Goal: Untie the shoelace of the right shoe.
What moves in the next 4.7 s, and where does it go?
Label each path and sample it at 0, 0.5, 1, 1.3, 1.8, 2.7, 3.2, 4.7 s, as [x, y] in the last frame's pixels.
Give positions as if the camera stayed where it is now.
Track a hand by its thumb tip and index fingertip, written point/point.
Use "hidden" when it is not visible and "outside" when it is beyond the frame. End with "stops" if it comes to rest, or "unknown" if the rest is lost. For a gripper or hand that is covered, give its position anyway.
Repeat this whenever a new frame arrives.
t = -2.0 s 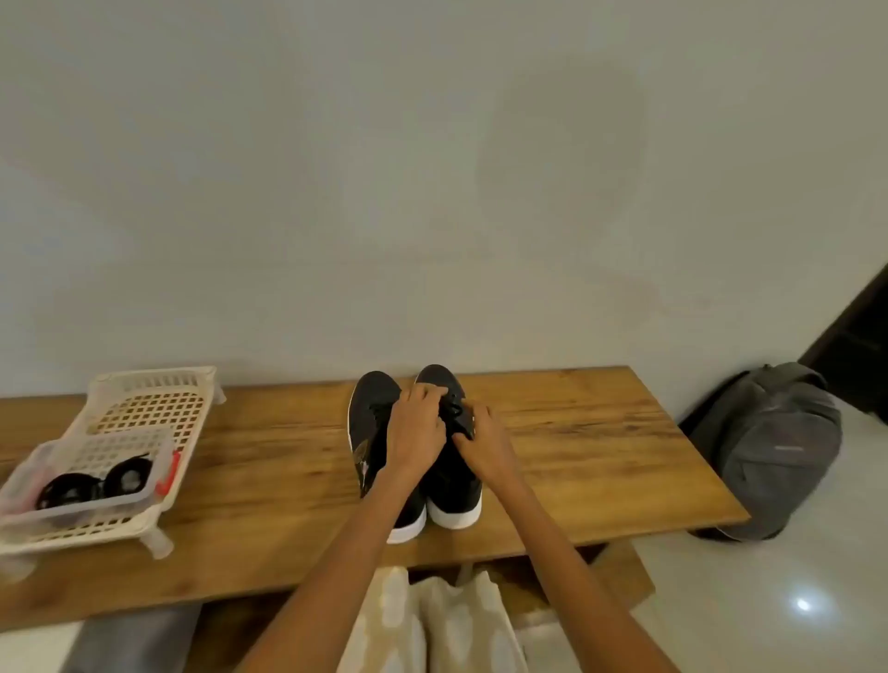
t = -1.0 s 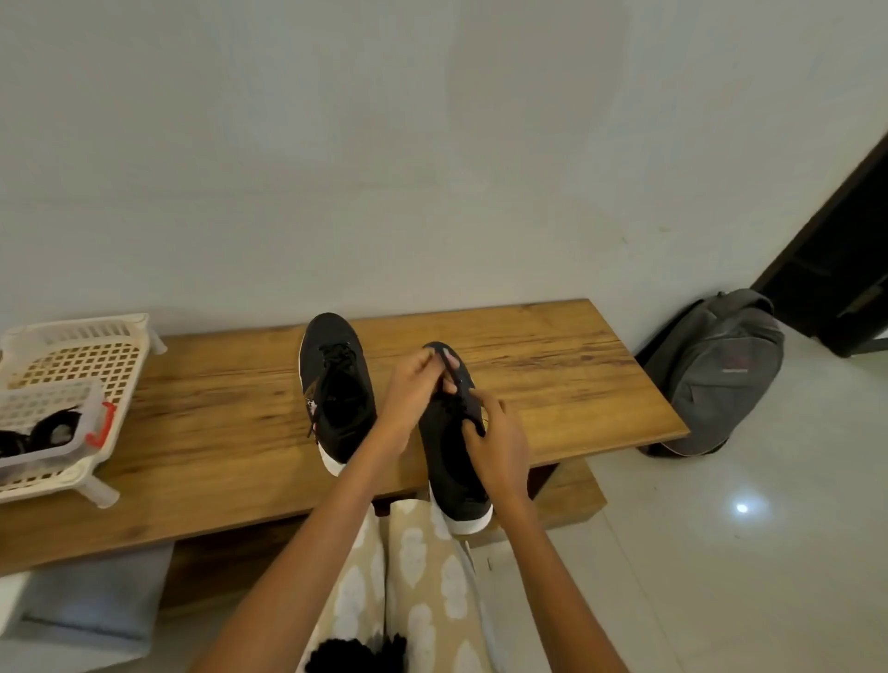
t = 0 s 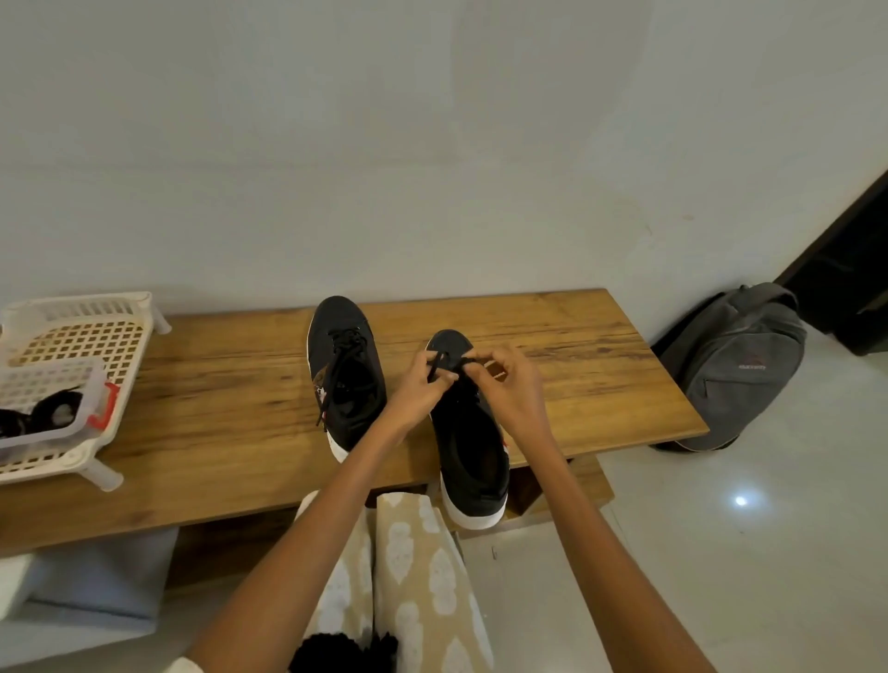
black shoelace: [457, 368] [463, 380] [469, 364] [470, 364] [470, 348] [481, 374] [502, 399] [487, 386]
left hand: [452, 373]/[447, 359] [468, 389]/[463, 376] [478, 383]/[472, 384] [458, 347]/[466, 355] [471, 332]/[444, 296] [452, 390]/[454, 387] [425, 349]/[434, 337] [456, 395]/[456, 395]
right hand: [469, 363]/[465, 355] [471, 349]/[470, 360] [473, 345]/[463, 332] [481, 364]/[482, 353] [468, 385]/[471, 391] [495, 327]/[511, 342] [543, 329]/[531, 309] [519, 327]/[523, 347]

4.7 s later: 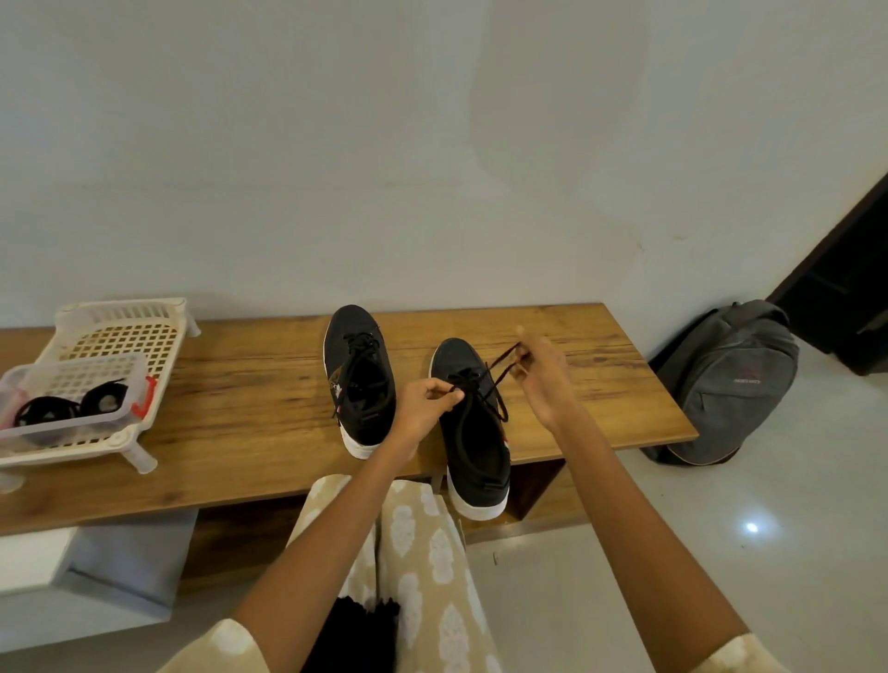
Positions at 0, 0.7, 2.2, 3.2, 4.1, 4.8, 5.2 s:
black shoelace: [487, 384] [470, 385] [481, 378] [504, 393] [468, 387] [472, 387] [479, 388]
left hand: [459, 393]/[459, 394] [438, 353]/[436, 344] [493, 349]/[492, 353] [476, 385]/[476, 384] [446, 388]/[453, 385] [452, 369]/[461, 368] [462, 380]/[476, 383]
right hand: [516, 330]/[520, 348] [504, 387]/[498, 387] [494, 383]/[480, 385] [530, 350]/[519, 357] [470, 393]/[466, 389] [470, 381]/[471, 386] [465, 352]/[477, 365]

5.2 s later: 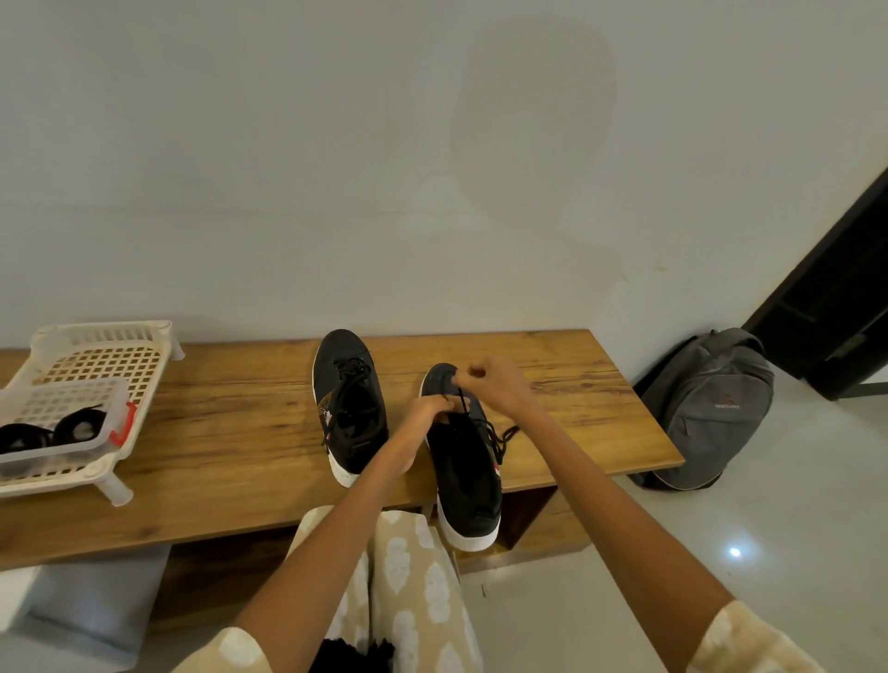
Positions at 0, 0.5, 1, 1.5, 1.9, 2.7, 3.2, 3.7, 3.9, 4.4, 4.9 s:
black shoelace: [472, 415] [448, 407] [465, 404] [459, 404] [460, 392] [465, 409] [450, 403] [453, 396] [450, 405] [450, 376] [441, 390]
left hand: [453, 406]/[468, 409] [433, 389]/[450, 400] [468, 425]/[473, 413] [456, 381]/[459, 385] [452, 409]/[457, 403] [455, 402]/[456, 398] [441, 396]/[445, 406] [462, 395]/[461, 404] [437, 371]/[440, 375] [470, 390]/[472, 393] [436, 374]/[449, 386]
right hand: [458, 379]/[470, 392] [463, 416]/[452, 413] [447, 355]/[440, 355] [461, 419]/[465, 426] [461, 355]/[460, 363] [474, 430]/[478, 407] [459, 409]/[456, 411] [447, 377]/[447, 391] [459, 400]/[457, 397] [444, 330]/[442, 339] [451, 382]/[458, 400]

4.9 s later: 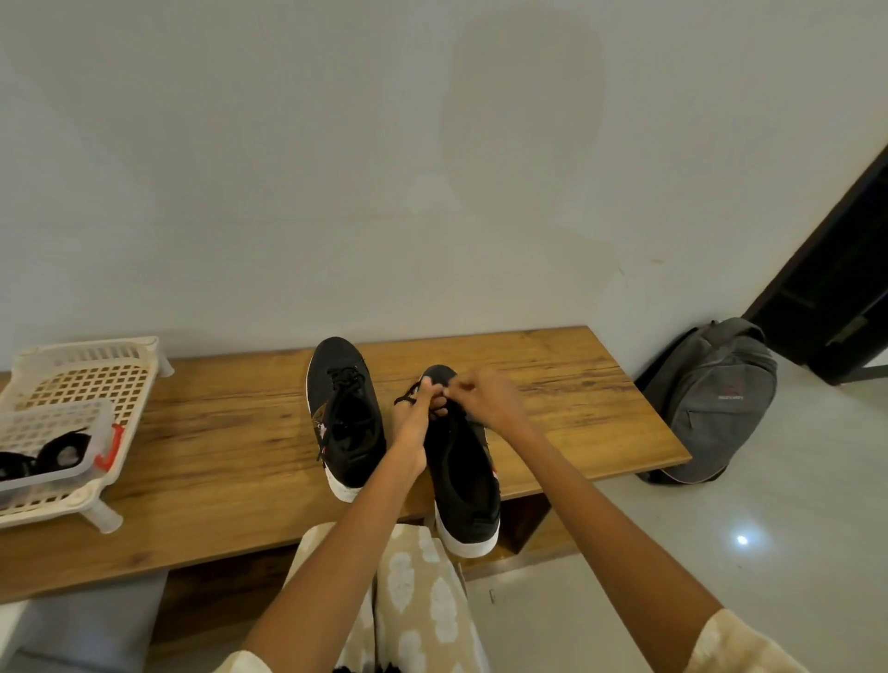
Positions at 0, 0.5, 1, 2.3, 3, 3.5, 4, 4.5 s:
black shoelace: [438, 397] [422, 381] [438, 397] [461, 403] [461, 385] [465, 400] [505, 426] [487, 421]
left hand: [433, 381]/[447, 392] [433, 399]/[434, 402] [470, 438]/[425, 395] [489, 374]/[485, 390] [469, 392]/[463, 402] [471, 378]/[455, 409] [463, 413]/[465, 409] [447, 420]/[456, 407]
right hand: [448, 388]/[457, 406] [437, 345]/[438, 357] [469, 401]/[466, 388] [454, 411]/[462, 433] [482, 378]/[462, 386] [464, 397]/[455, 411] [516, 354]/[509, 364] [487, 409]/[481, 413]

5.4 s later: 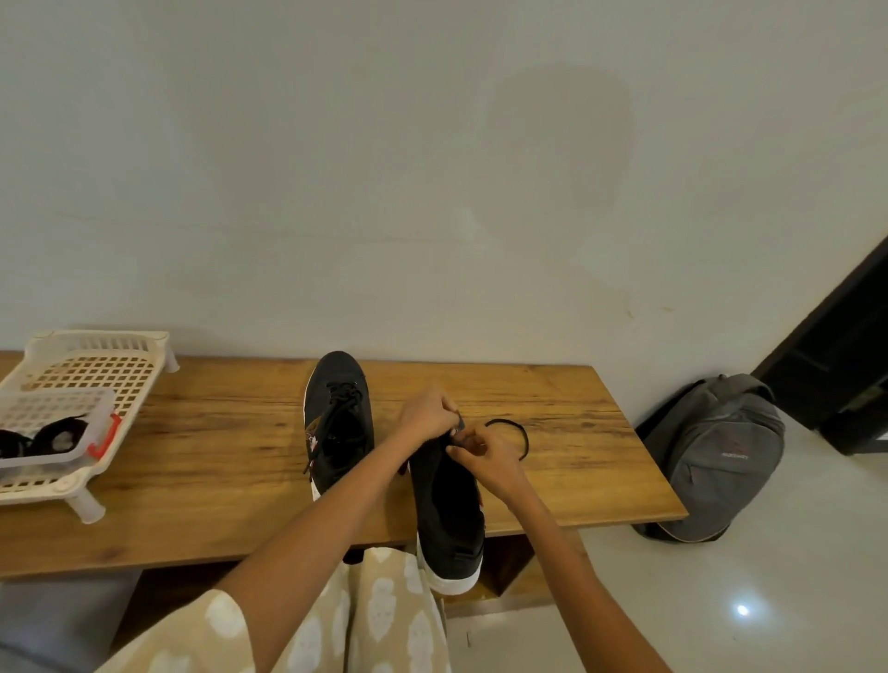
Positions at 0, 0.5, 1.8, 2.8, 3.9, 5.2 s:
black shoelace: [472, 430] [458, 430] [482, 441] [447, 440] [446, 415] [436, 422]
left hand: [450, 420]/[454, 426] [448, 394]/[452, 416] [425, 434]/[422, 440] [429, 422]/[433, 433] [457, 408]/[461, 413] [421, 402]/[427, 407]
right hand: [448, 447]/[454, 441] [457, 403]/[449, 418] [504, 404]/[493, 404] [443, 436]/[443, 439] [434, 364]/[453, 382] [445, 417]/[443, 411]

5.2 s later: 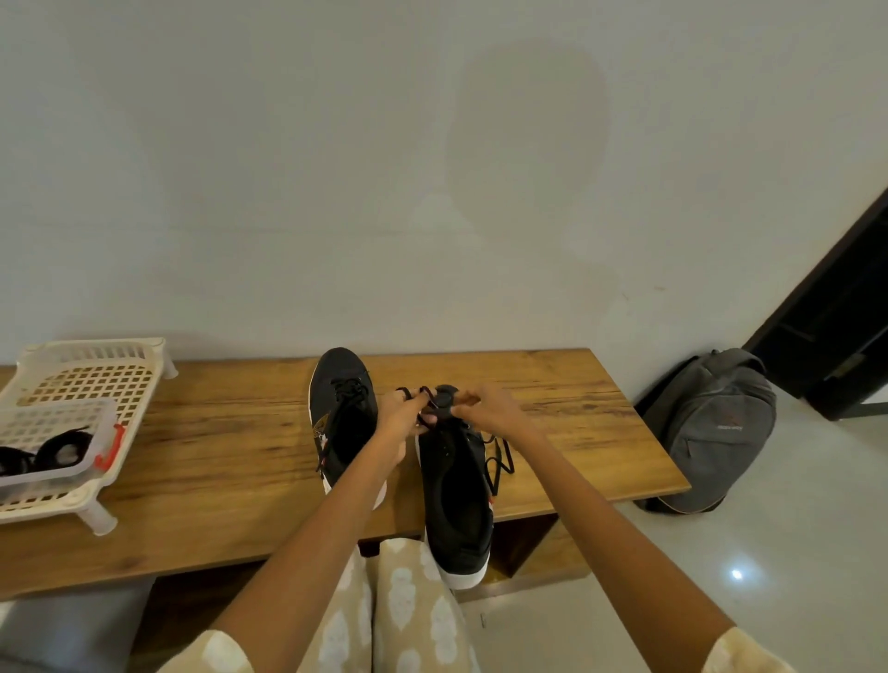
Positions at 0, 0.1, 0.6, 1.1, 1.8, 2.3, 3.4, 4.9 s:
black shoelace: [444, 412] [437, 413] [453, 435] [468, 433] [444, 423] [436, 399] [448, 396] [438, 411]
left hand: [428, 393]/[433, 398] [422, 404]/[417, 401] [432, 416]/[435, 393] [452, 422]/[449, 410] [432, 397]/[428, 411] [452, 397]/[450, 408] [443, 366]/[442, 367] [432, 402]/[430, 389]
right hand: [453, 407]/[450, 401] [465, 422]/[455, 414] [459, 435]/[466, 415] [469, 428]/[473, 418] [453, 418]/[459, 428] [435, 369]/[450, 389] [454, 421]/[451, 411] [460, 404]/[467, 410]

